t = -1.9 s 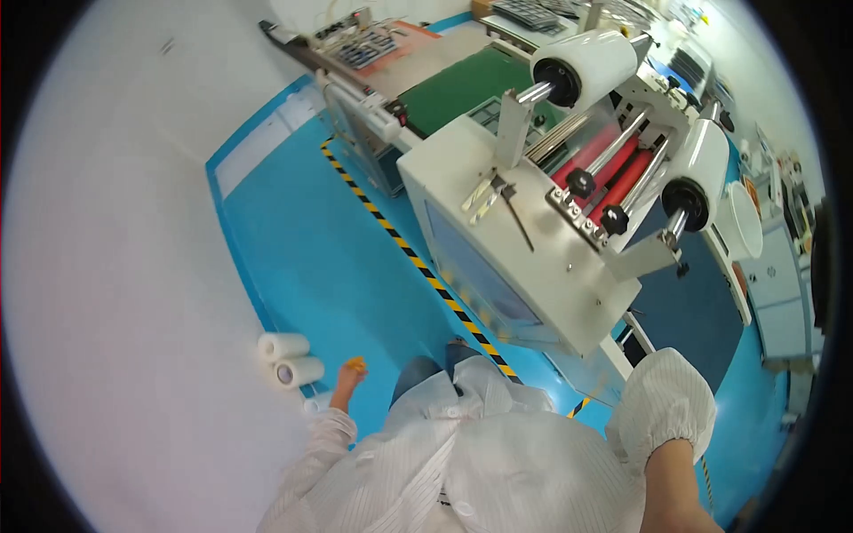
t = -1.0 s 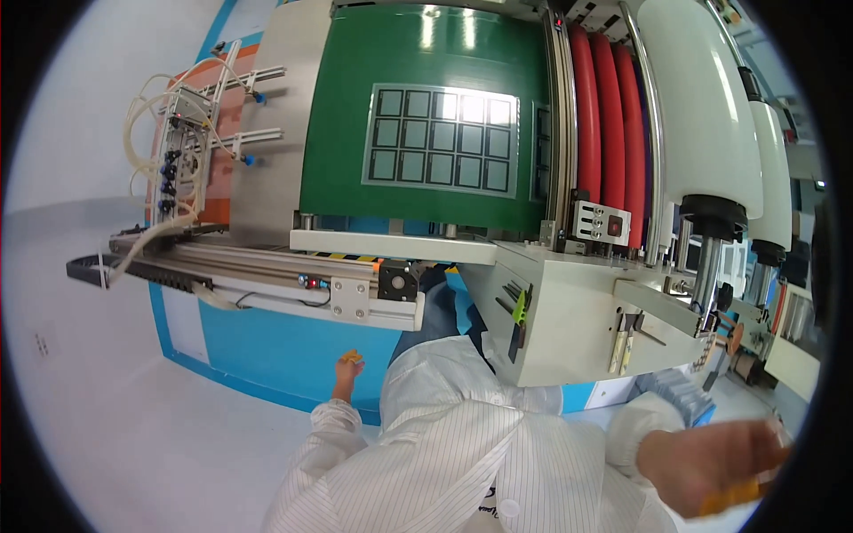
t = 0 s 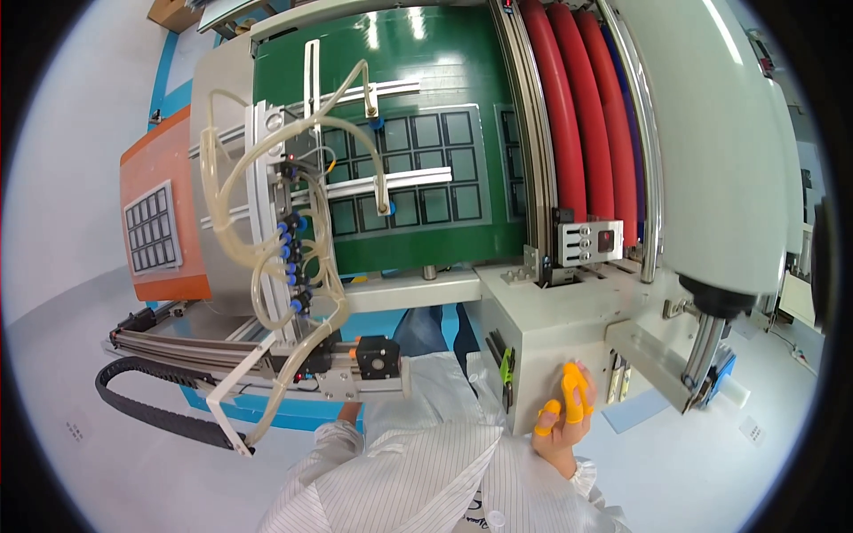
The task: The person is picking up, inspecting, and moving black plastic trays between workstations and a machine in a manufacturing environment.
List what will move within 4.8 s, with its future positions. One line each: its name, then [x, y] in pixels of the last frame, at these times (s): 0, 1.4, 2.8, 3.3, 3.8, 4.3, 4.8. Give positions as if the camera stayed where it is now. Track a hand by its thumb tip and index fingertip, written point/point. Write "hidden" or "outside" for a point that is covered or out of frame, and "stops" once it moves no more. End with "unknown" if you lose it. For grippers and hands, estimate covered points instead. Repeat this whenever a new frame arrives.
black grid tray sheet: hidden hidden [701, 308] [701, 308] [705, 309] [736, 290] [750, 166]
black grid tray sheet: hidden hidden [701, 308] [701, 308] [706, 309] [738, 289] [754, 167]
left hand: [359, 371]/[364, 373] [374, 382]/[377, 380] [694, 283]/[690, 281] [727, 270]/[724, 267] [740, 276]/[737, 275] [750, 259]/[746, 257] [767, 185]/[763, 180]
right hand: [553, 406]/[571, 384] [541, 423]/[545, 399] [737, 362]/[736, 357] [711, 339]/[707, 340] [709, 328]/[709, 331] [742, 310]/[742, 308] [773, 199]/[771, 195]

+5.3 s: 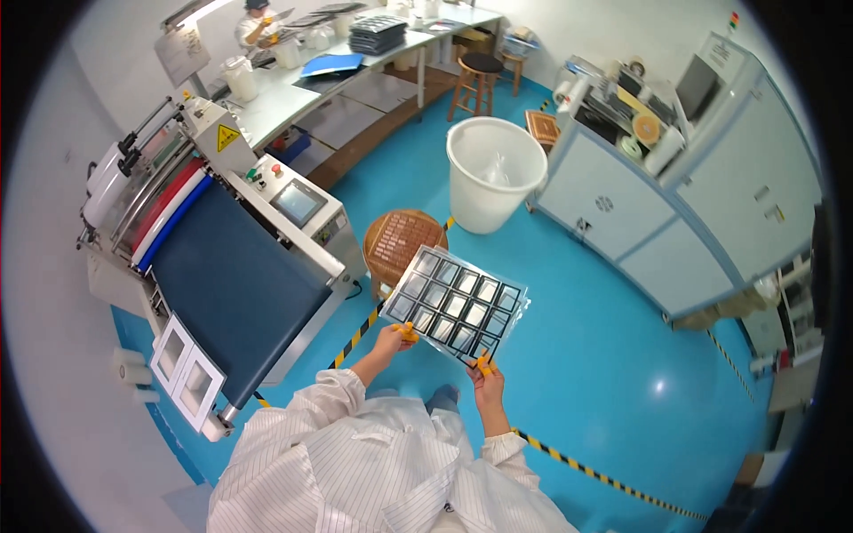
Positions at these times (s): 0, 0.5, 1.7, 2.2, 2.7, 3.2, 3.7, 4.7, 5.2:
black grid tray sheet: [456, 306] [421, 222] [455, 146] [455, 151] [454, 153] [450, 163] [405, 210] [377, 155] [335, 299]
black grid tray sheet: [456, 306] [420, 228] stops
clear protective film: hidden hidden hidden hidden hidden hidden [430, 163] [431, 138] [490, 138]
left hand: [408, 326]/[413, 330] [396, 232]/[397, 230] [422, 138]/[418, 138] [425, 139]/[416, 138] [404, 141]/[407, 135] [418, 164]/[421, 157] [376, 224]/[378, 219] [352, 150]/[348, 151] [363, 296]/[347, 303]
right hand: [484, 362]/[482, 353] [463, 254]/[458, 251] [408, 105]/[401, 97] [427, 119]/[424, 115] [461, 137]/[456, 132] [467, 139]/[463, 131] [472, 97]/[467, 97] [471, 88]/[467, 89] [508, 115]/[506, 114]

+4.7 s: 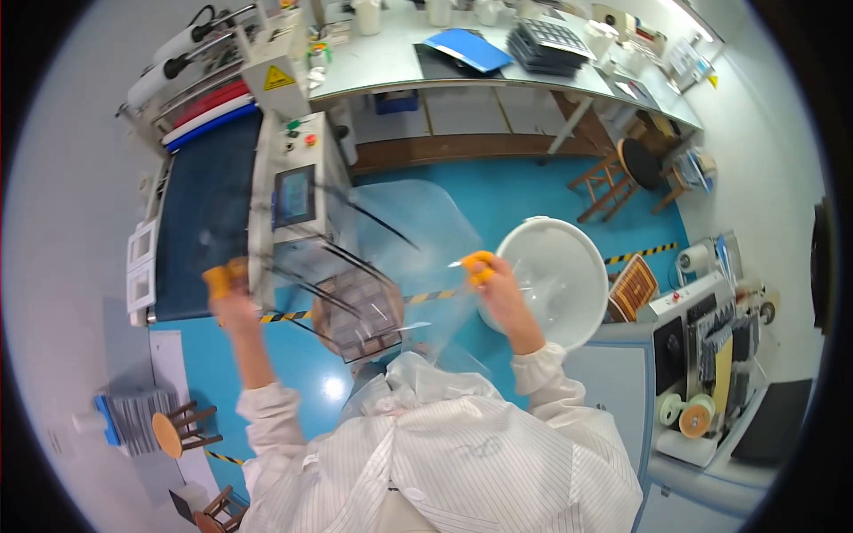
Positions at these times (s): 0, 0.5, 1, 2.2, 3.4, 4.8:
black grid tray sheet: [307, 253] [184, 353] [235, 367] [134, 273] [141, 264] [141, 264]
black grid tray sheet: [361, 314] [361, 314] [361, 314] [361, 314] [362, 313] [345, 336]
clear protective film: [413, 260] [541, 275] [553, 290] hidden [535, 294] [535, 294]
left hand: [213, 277]/[222, 266] [152, 396]/[152, 385] [163, 386]/[172, 377] [163, 402]/[177, 397] [222, 379]/[230, 380] [264, 343]/[267, 331]
right hand: [476, 264]/[468, 261] [564, 283]/[566, 279] [548, 266]/[553, 258] [135, 258]/[136, 261] [373, 309]/[391, 307] [407, 358]/[402, 357]

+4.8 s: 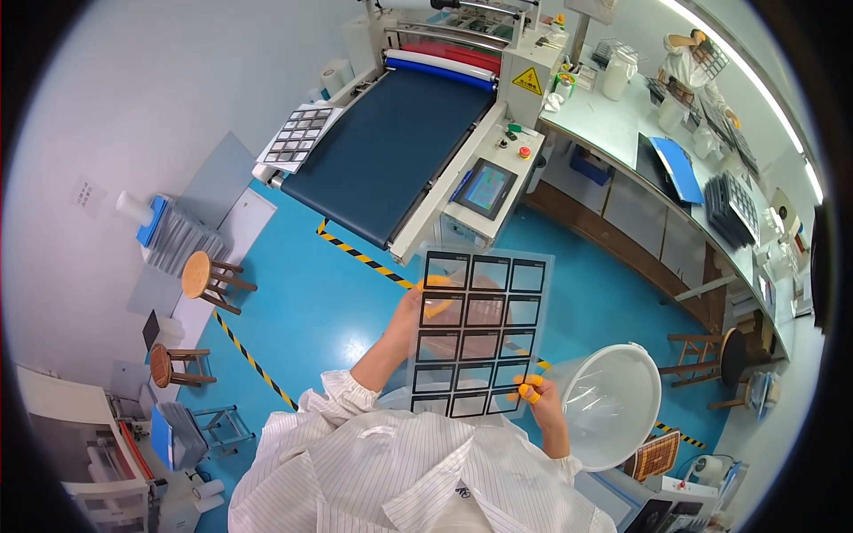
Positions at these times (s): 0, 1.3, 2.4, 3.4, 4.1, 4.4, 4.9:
black grid tray sheet: [476, 334] [449, 334] [487, 338] [259, 263] [311, 268] [301, 276] [286, 262]
clear protective film: hidden hidden hidden [638, 375] [604, 393] [603, 392] hidden
left hand: [440, 297]/[447, 289] [379, 276]/[400, 286] [448, 256]/[463, 269] [207, 261]/[217, 254] [245, 251]/[256, 247] [231, 254]/[243, 255] [226, 234]/[238, 234]
right hand: [523, 386]/[516, 382] [494, 358]/[493, 357] [543, 283]/[535, 281] [654, 395]/[656, 394] [611, 409]/[620, 412] [638, 393]/[641, 394] [370, 274]/[370, 273]

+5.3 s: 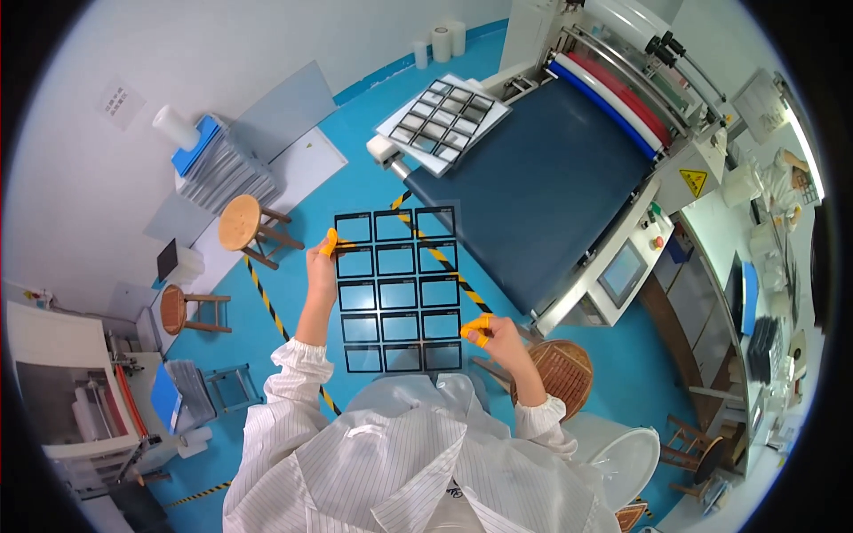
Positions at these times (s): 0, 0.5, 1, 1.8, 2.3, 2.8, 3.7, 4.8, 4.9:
black grid tray sheet: [443, 120] [443, 120] [443, 120] [443, 120] [443, 120] [443, 120] [535, 120] [545, 97] [548, 94]
black grid tray sheet: [399, 289] [533, 167] [540, 108] [549, 89] [560, 82] [560, 82] [560, 82] hidden hidden
left hand: [327, 235]/[343, 238] [367, 178]/[376, 183] [341, 155]/[349, 157] [326, 160]/[333, 163] [376, 158]/[382, 163] [428, 155]/[430, 163] [406, 158]/[410, 167] [374, 187]/[384, 186] [367, 191]/[378, 191]
right hand: [468, 336]/[467, 333] [572, 212]/[567, 215] [560, 133]/[556, 135] [561, 105]/[562, 108] [463, 144]/[463, 152] [455, 131]/[451, 134] [543, 147]/[539, 148] [549, 127]/[557, 141] [553, 125]/[560, 139]

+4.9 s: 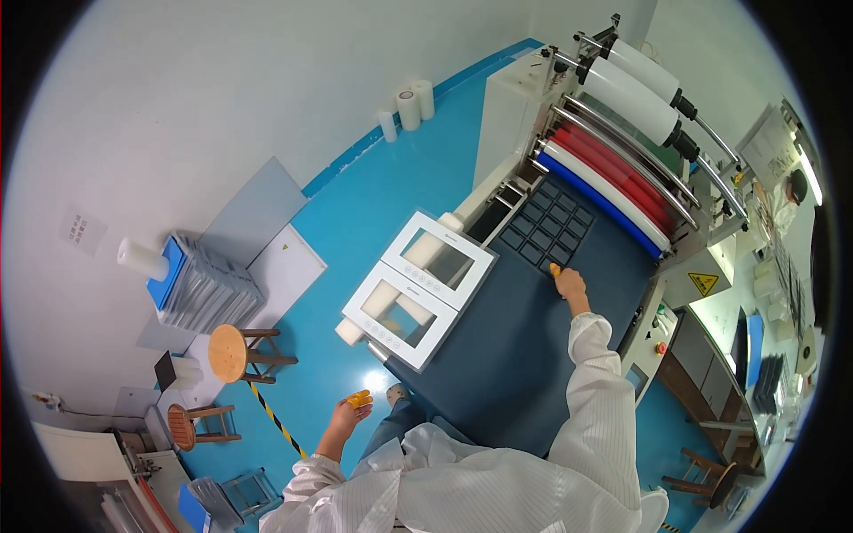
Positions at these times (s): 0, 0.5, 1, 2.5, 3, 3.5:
black grid tray sheet: [548, 225] [561, 216] [578, 242] hidden hidden hidden
left hand: [353, 401]/[364, 394] [341, 437]/[351, 430] [355, 465]/[364, 458] [586, 514]/[582, 507] [625, 470]/[620, 469] [708, 385]/[705, 388]
right hand: [555, 268]/[562, 279] [576, 243]/[582, 254] [607, 357]/[594, 361] outside [693, 475]/[690, 474] [758, 402]/[754, 400]

